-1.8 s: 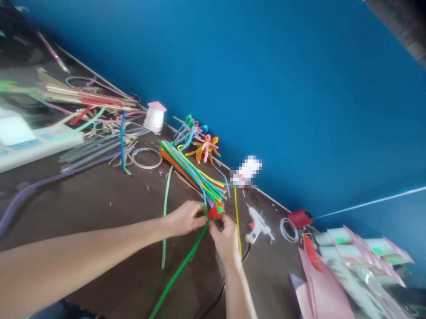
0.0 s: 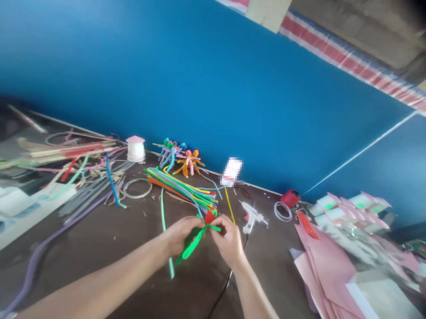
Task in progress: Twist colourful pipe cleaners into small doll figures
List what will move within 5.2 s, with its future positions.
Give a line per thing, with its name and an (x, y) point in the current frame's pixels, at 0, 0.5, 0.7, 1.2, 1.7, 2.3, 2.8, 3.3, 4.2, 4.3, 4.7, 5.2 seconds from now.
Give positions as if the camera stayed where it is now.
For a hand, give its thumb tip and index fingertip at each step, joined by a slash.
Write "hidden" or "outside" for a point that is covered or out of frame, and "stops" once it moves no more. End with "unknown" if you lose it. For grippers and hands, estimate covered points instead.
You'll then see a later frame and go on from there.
green and red pipe cleaner doll: (207, 224) (201, 227) (204, 234) (203, 234) (203, 233) (207, 237) (219, 239) (215, 237) (208, 237) (207, 236) (205, 226) (210, 215)
left hand: (203, 225)/(202, 229) (200, 230)/(199, 232) (202, 236)/(202, 237) (203, 236)/(202, 240) (201, 235)/(200, 238) (205, 239)/(205, 243) (217, 240)/(215, 241) (216, 239)/(214, 236) (206, 238)/(207, 240) (206, 237)/(206, 239) (204, 227)/(202, 231) (208, 216)/(207, 219)
right hand: (214, 230)/(210, 230) (216, 238)/(215, 236) (211, 234)/(209, 246) (208, 237)/(205, 243) (212, 236)/(205, 238) (208, 244)/(209, 244) (230, 250)/(221, 250) (228, 240)/(223, 239) (213, 241)/(213, 243) (212, 240)/(212, 241) (211, 229)/(210, 227) (215, 218)/(214, 217)

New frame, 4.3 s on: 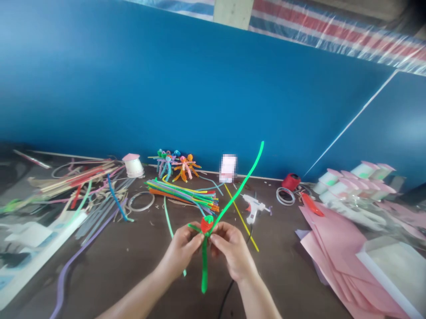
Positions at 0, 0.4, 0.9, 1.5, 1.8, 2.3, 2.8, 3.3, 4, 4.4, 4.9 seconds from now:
green and red pipe cleaner doll: (206, 233) (206, 224) (209, 213) (216, 206) (220, 200) (218, 219) (214, 220) (214, 222) (213, 223) (213, 221) (217, 220)
left hand: (206, 234)/(207, 236) (205, 225)/(204, 230) (207, 214)/(207, 217) (214, 207)/(219, 208) (221, 201)/(221, 202) (218, 221)/(220, 220) (214, 222)/(216, 221) (214, 223)/(214, 226) (217, 221)/(214, 229) (217, 221)/(216, 225) (221, 221)/(221, 222)
right hand: (210, 235)/(211, 236) (211, 226)/(210, 224) (214, 215)/(213, 215) (219, 210)/(215, 207) (230, 205)/(227, 203) (229, 212)/(224, 225) (220, 221)/(221, 226) (220, 222)/(221, 226) (221, 226)/(215, 227) (221, 222)/(217, 224) (219, 225)/(223, 226)

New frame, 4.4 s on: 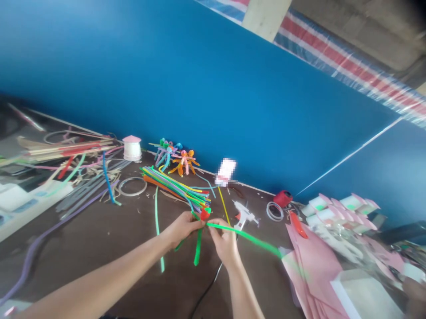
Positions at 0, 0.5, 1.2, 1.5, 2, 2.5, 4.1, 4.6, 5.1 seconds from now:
green and red pipe cleaner doll: (203, 222) (207, 221) (219, 194) (219, 190) (218, 186) (215, 203) (208, 213) (207, 212) (204, 207)
left hand: (207, 223)/(204, 227) (211, 223)/(211, 225) (223, 195)/(220, 198) (225, 190)/(219, 195) (222, 186)/(219, 188) (219, 204)/(218, 202) (213, 214)/(213, 216) (211, 212)/(209, 218) (207, 207)/(206, 209)
right hand: (211, 225)/(206, 225) (208, 227)/(211, 229) (228, 203)/(222, 203) (232, 198)/(223, 197) (228, 193)/(224, 199) (224, 203)/(221, 202) (212, 219)/(212, 218) (210, 221)/(212, 219) (219, 215)/(219, 213)

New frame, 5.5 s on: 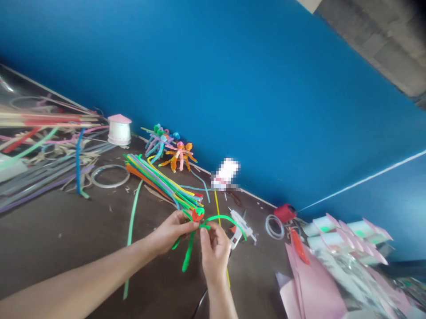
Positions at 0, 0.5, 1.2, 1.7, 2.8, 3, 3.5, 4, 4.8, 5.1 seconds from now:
left hand: (200, 225)/(199, 226) (200, 226)/(200, 225) (200, 221)/(197, 226) (201, 224)/(199, 227) (201, 222)/(199, 223) (202, 223)/(200, 227) (201, 228)/(203, 224) (200, 217)/(198, 220) (199, 234)/(196, 234) (198, 228)/(192, 232)
right hand: (204, 229)/(203, 227) (203, 230)/(201, 232) (204, 228)/(199, 230) (200, 231)/(200, 232) (203, 229)/(202, 232) (206, 228)/(205, 232) (204, 225)/(203, 226) (191, 241)/(189, 243) (216, 225)/(213, 227) (207, 232)/(200, 231)

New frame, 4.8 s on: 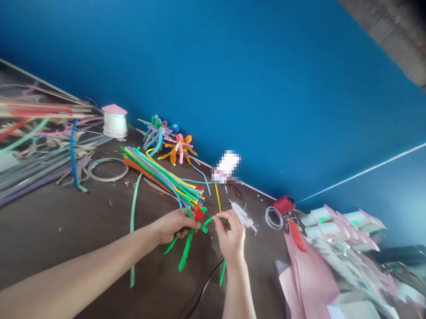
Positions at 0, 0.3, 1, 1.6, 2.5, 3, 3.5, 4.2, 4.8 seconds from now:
green and red pipe cleaner doll: (196, 220) (196, 216) (194, 211) (194, 215) (195, 214) (194, 212) (196, 214) (195, 215) (193, 214)
left hand: (201, 225)/(198, 226) (200, 220)/(194, 224) (199, 211)/(195, 215) (202, 217)/(200, 217) (202, 213)/(200, 215) (201, 212)/(198, 214) (205, 216)/(202, 214) (199, 218)/(195, 220) (201, 216)/(197, 217)
right hand: (218, 217)/(215, 218) (209, 224)/(202, 222) (209, 224)/(203, 220) (219, 216)/(216, 208) (205, 217)/(205, 218) (204, 219)/(200, 218) (204, 219)/(204, 224) (209, 227)/(202, 223) (212, 220)/(209, 218)

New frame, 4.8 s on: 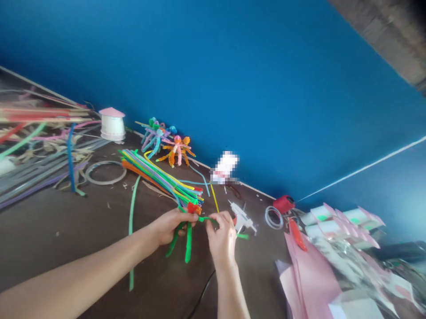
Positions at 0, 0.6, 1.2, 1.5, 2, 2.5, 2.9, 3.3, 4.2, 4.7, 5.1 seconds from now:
green and red pipe cleaner doll: (192, 215) (188, 209) (193, 215) (191, 215) (193, 216) (192, 215) (193, 217) (193, 217) (191, 217) (186, 206) (190, 213)
left hand: (200, 218)/(196, 219) (198, 209)/(194, 210) (201, 218)/(200, 218) (198, 216)/(196, 220) (200, 216)/(197, 220) (200, 216)/(195, 221) (203, 219)/(197, 224) (202, 220)/(197, 224) (197, 222)/(192, 226) (196, 207)/(192, 211) (200, 214)/(197, 218)
right hand: (211, 221)/(208, 219) (205, 223)/(203, 223) (204, 220)/(203, 219) (204, 220)/(199, 218) (204, 218)/(200, 221) (199, 223)/(198, 225) (201, 226)/(201, 226) (200, 226)/(202, 226) (205, 229)/(199, 225) (205, 226)/(202, 226) (210, 220)/(205, 214)

